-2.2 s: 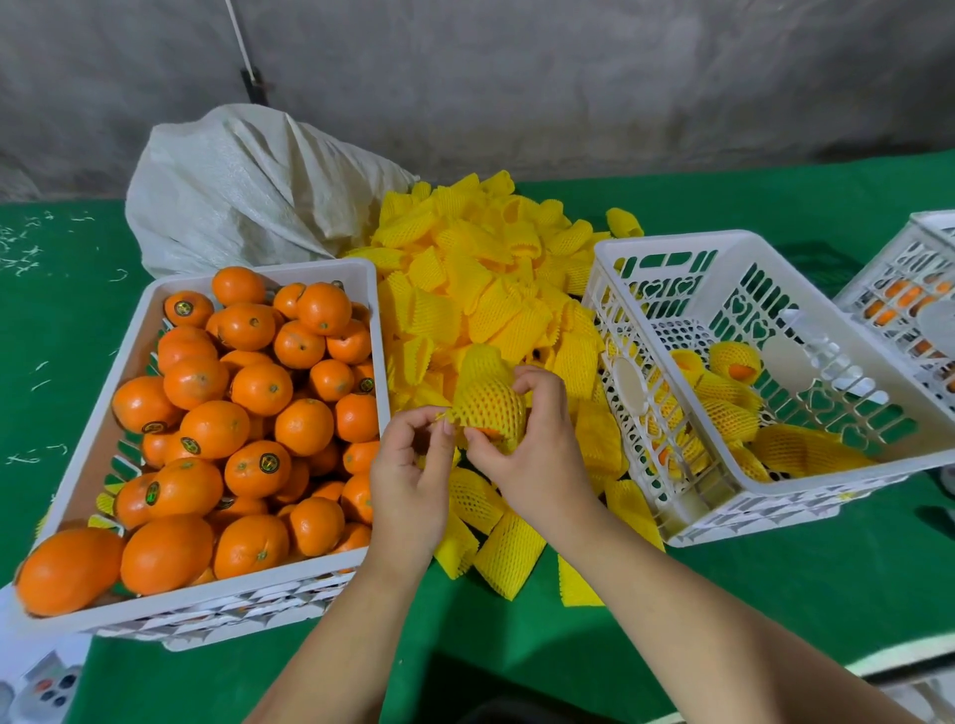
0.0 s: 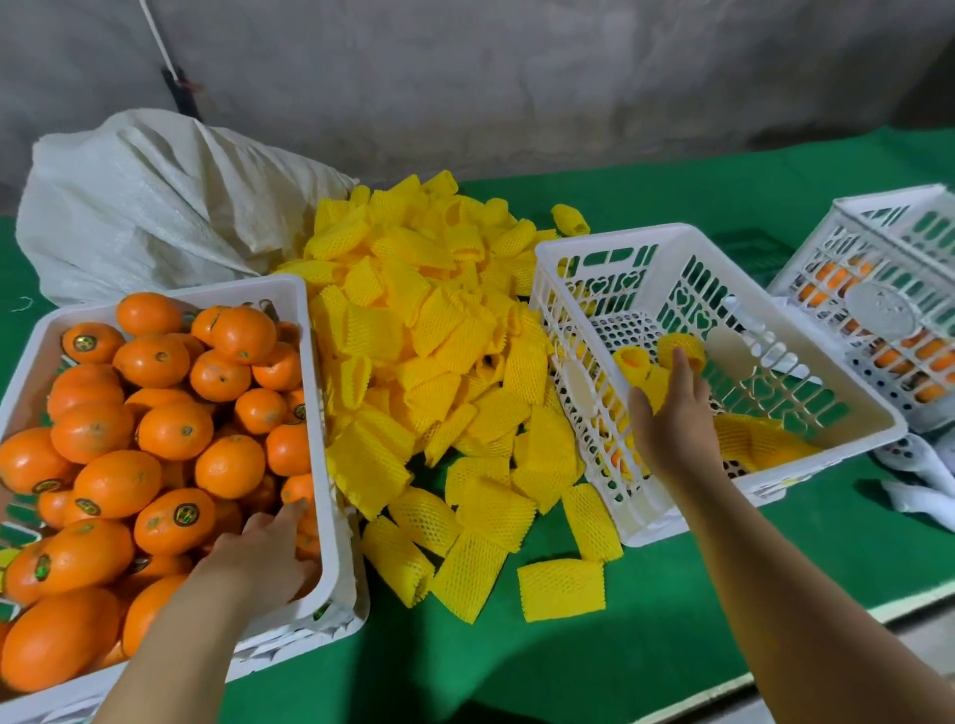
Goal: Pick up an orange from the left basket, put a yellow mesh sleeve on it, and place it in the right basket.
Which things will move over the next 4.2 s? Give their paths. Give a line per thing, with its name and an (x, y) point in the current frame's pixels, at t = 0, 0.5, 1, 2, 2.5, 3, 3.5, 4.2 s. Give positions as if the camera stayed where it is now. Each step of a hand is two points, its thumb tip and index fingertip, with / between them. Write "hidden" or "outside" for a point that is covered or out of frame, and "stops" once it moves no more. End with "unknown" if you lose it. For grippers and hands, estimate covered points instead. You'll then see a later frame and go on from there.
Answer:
orange: (304, 543) (298, 443) (360, 472) (376, 510) (409, 515) (342, 485) (377, 468) (401, 485)
yellow mesh sleeve: (543, 475) (543, 475) (470, 471) (385, 442) (403, 415) (355, 434) (394, 434) (402, 472)
left hand: (308, 551)/(305, 494) (256, 413)/(257, 387) (310, 415)/(364, 432) (402, 490)/(378, 442) (441, 505)/(438, 449) (341, 456)/(366, 440) (362, 449)/(406, 440) (395, 491)/(360, 428)
right hand: (632, 386)/(675, 348) (528, 432)/(540, 380) (471, 465)/(472, 418) (428, 454)/(423, 441) (439, 440)/(444, 439) (383, 496)/(393, 482) (402, 482)/(414, 476) (446, 453)/(450, 424)

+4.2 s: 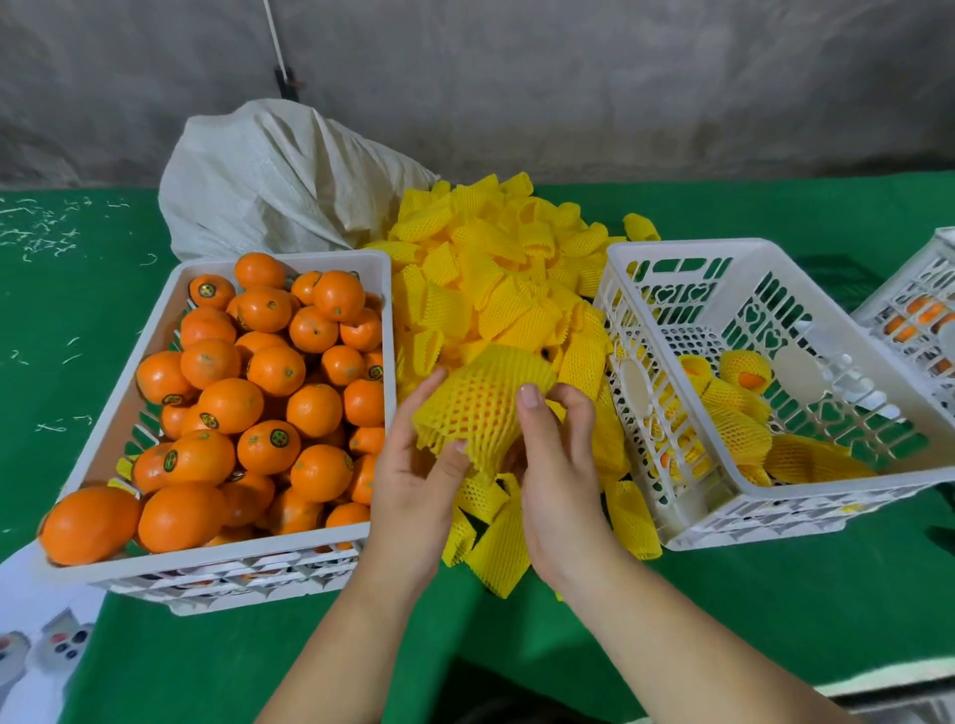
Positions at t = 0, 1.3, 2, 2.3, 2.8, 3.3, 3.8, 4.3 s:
orange: (482, 412) (719, 351) stops
yellow mesh sleeve: (485, 400) (719, 348) stops
orange with sticker: (321, 472) (337, 432) (462, 422) (472, 408) (523, 397) (558, 414) (520, 423) (490, 425)
yellow mesh sleeve: hidden hidden (591, 426) (564, 399) (545, 379) (556, 361) (553, 371) (532, 375)
left hand: (467, 429)/(441, 375) (370, 427)/(318, 410) (486, 439)/(449, 391) (500, 420)/(452, 381) (549, 383)/(515, 363) (583, 404)/(548, 369) (554, 405)/(505, 385) (521, 405)/(479, 374)
right hand: (520, 396)/(519, 382) (670, 378)/(690, 344) (595, 457)/(588, 446) (558, 397)/(560, 370) (538, 391)/(529, 363) (565, 369)/(574, 345) (549, 394)/(546, 385) (539, 415)/(521, 395)

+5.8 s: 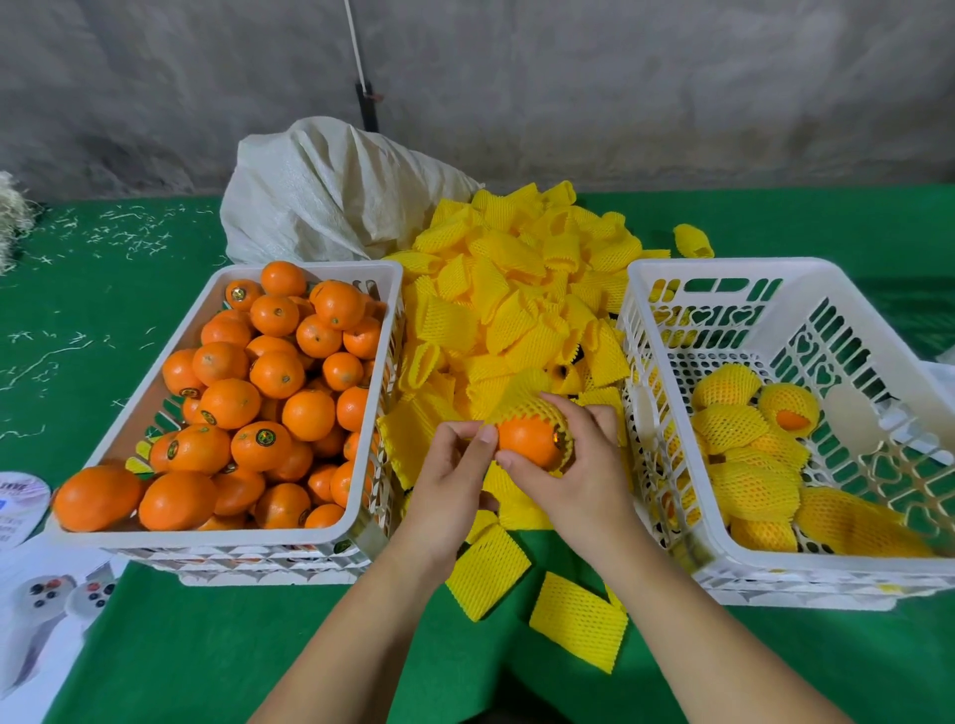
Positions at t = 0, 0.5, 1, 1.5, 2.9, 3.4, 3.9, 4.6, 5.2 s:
orange with sticker: (530, 439) (543, 445) (519, 446) (532, 443) (534, 431) (768, 381) (765, 352) stops
yellow mesh sleeve: (533, 419) (541, 434) (518, 431) (531, 429) (534, 429) (765, 377) (765, 351) stops
orange with sticker: (346, 484) (346, 484) (346, 484) (346, 484) (346, 484) (341, 459) (338, 444) (438, 429) (486, 452)
yellow mesh sleeve: hidden hidden hidden hidden hidden hidden hidden (557, 478) (530, 458)
left hand: (490, 425)/(494, 435) (503, 446)/(498, 448) (475, 447)/(478, 434) (489, 455)/(482, 426) (442, 409)/(429, 381) unknown
right hand: (498, 455)/(538, 395) (520, 434)/(554, 407) (497, 466)/(532, 408) (513, 452)/(545, 411) (511, 420)/(544, 384) (692, 385)/(719, 347) (620, 428)/(657, 363) (553, 462)/(559, 455) (529, 427)/(519, 430)

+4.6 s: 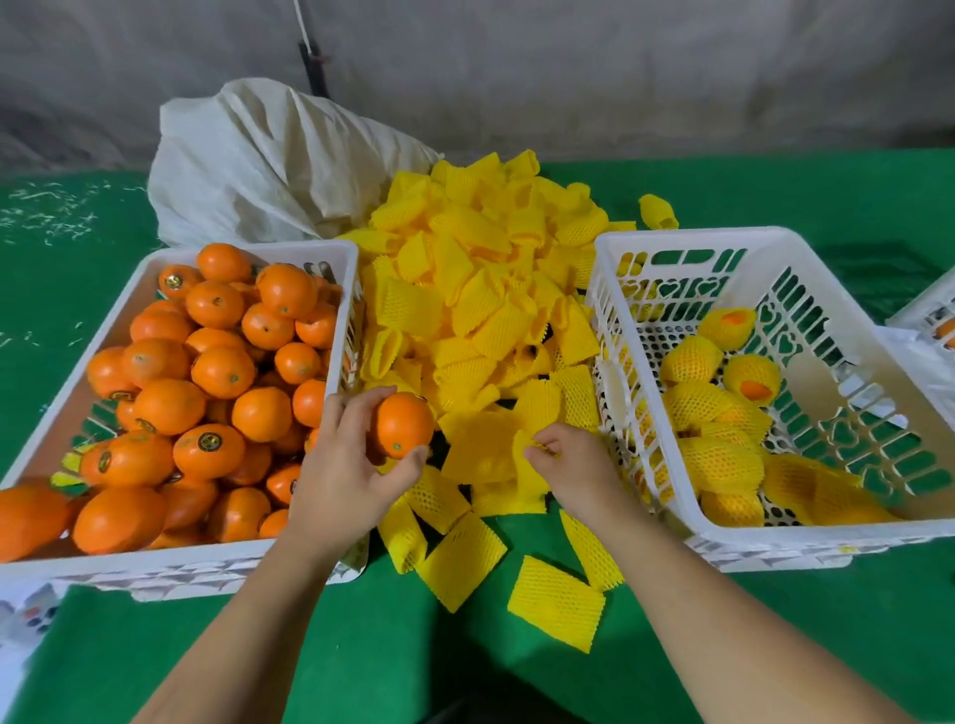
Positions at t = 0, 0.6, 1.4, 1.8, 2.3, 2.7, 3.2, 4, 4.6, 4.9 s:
orange with sticker: (401, 424) (453, 447) (481, 463) (483, 464) (470, 477) (499, 498) (463, 484) (431, 470) (426, 466) (420, 468)
yellow mesh sleeve: (530, 463) (501, 448) (517, 445) (528, 449) (515, 433) (508, 426) (473, 422) (439, 419) (448, 435) (433, 435)
left hand: (431, 447)/(394, 388) (443, 455)/(454, 416) (490, 457)/(492, 428) (485, 461)/(478, 429) (447, 438)/(474, 439) (491, 462)/(513, 448) (460, 447)/(445, 433) (414, 465)/(410, 452) (437, 479)/(420, 452) (442, 474)/(381, 442)
right hand: (526, 447)/(531, 439) (498, 416)/(488, 419) (486, 473)/(476, 445) (538, 452)/(513, 433) (513, 445)/(517, 416) (509, 438)/(512, 414) (492, 449)/(492, 439) (462, 469)/(472, 456) (452, 487)/(457, 476) (457, 478)/(463, 466)

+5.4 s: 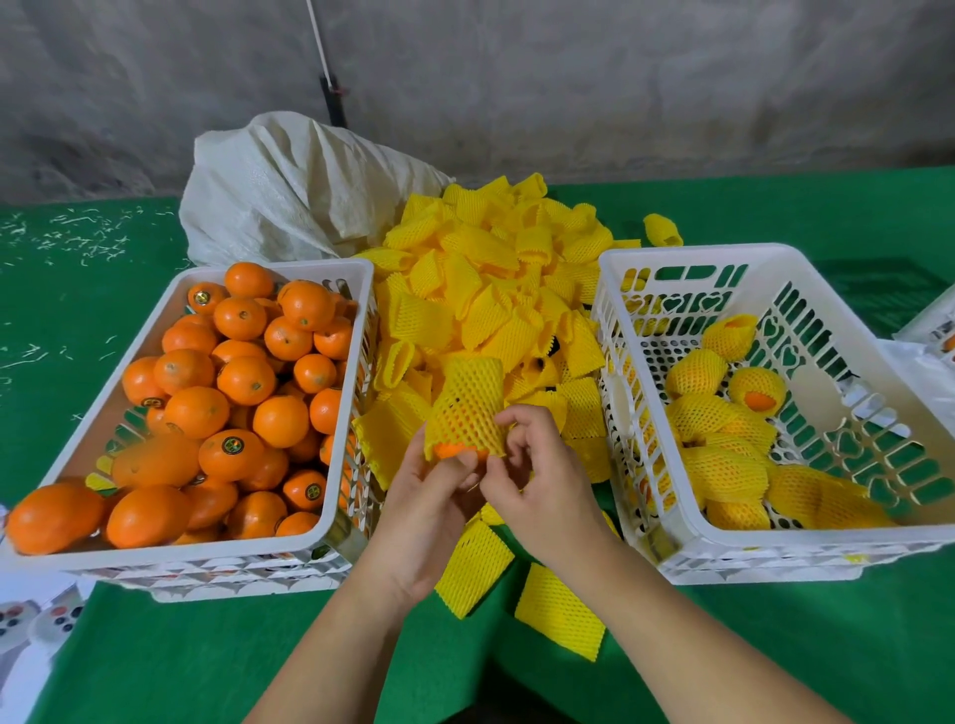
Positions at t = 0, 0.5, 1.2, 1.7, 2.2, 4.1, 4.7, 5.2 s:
orange with sticker: (463, 433) (451, 430) (468, 418) (488, 416) (520, 421) (637, 408) (739, 360) (721, 352)
yellow mesh sleeve: (467, 406) (450, 408) (468, 405) (488, 400) (517, 408) (636, 403) (737, 357) (720, 345)
small orange: (297, 525) (297, 525) (297, 525) (297, 525) (297, 525) (297, 525) (312, 460) (326, 397)
left hand: (476, 454)/(478, 425) (472, 445)/(438, 419) (450, 432)/(459, 423) (441, 439)/(449, 415) (480, 444)/(479, 413) (317, 420)/(299, 415) unknown
right hand: (487, 458)/(496, 426) (503, 432)/(498, 418) (470, 461)/(493, 381) (485, 436)/(521, 372) (492, 451)/(545, 391) (655, 365)/(635, 366) (640, 407)/(687, 358) (616, 422)/(617, 353)

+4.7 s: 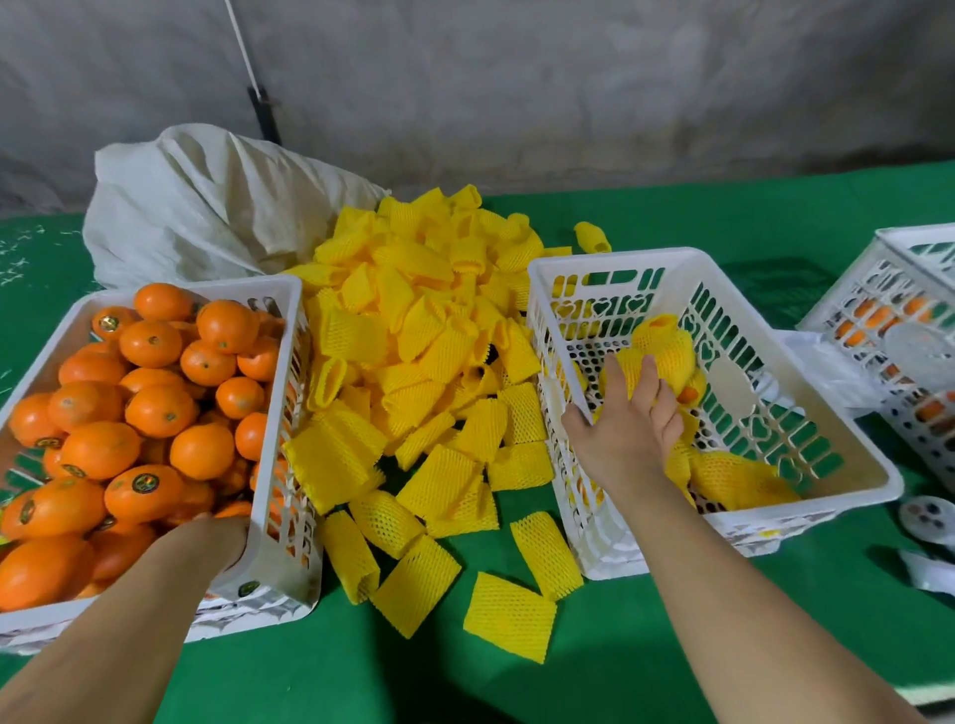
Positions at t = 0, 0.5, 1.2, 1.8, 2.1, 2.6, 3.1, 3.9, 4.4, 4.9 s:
small orange: (226, 491) (234, 425) (286, 445) (261, 460) (182, 458) (234, 493) (271, 493) (244, 473) (296, 471) (308, 465)
yellow mesh sleeve: (439, 482) (439, 482) (430, 473) (381, 478) (368, 435) (364, 435) (359, 421) (314, 441) (334, 447) (353, 452)
right hand: (570, 408)/(611, 359) (550, 425)/(547, 358) (418, 513)/(420, 502) (402, 448)/(387, 429) (387, 421)/(379, 416) (374, 454)/(378, 455) (363, 446)/(367, 440) (299, 501)/(303, 459) (334, 490)/(348, 422) (340, 488)/(369, 397)

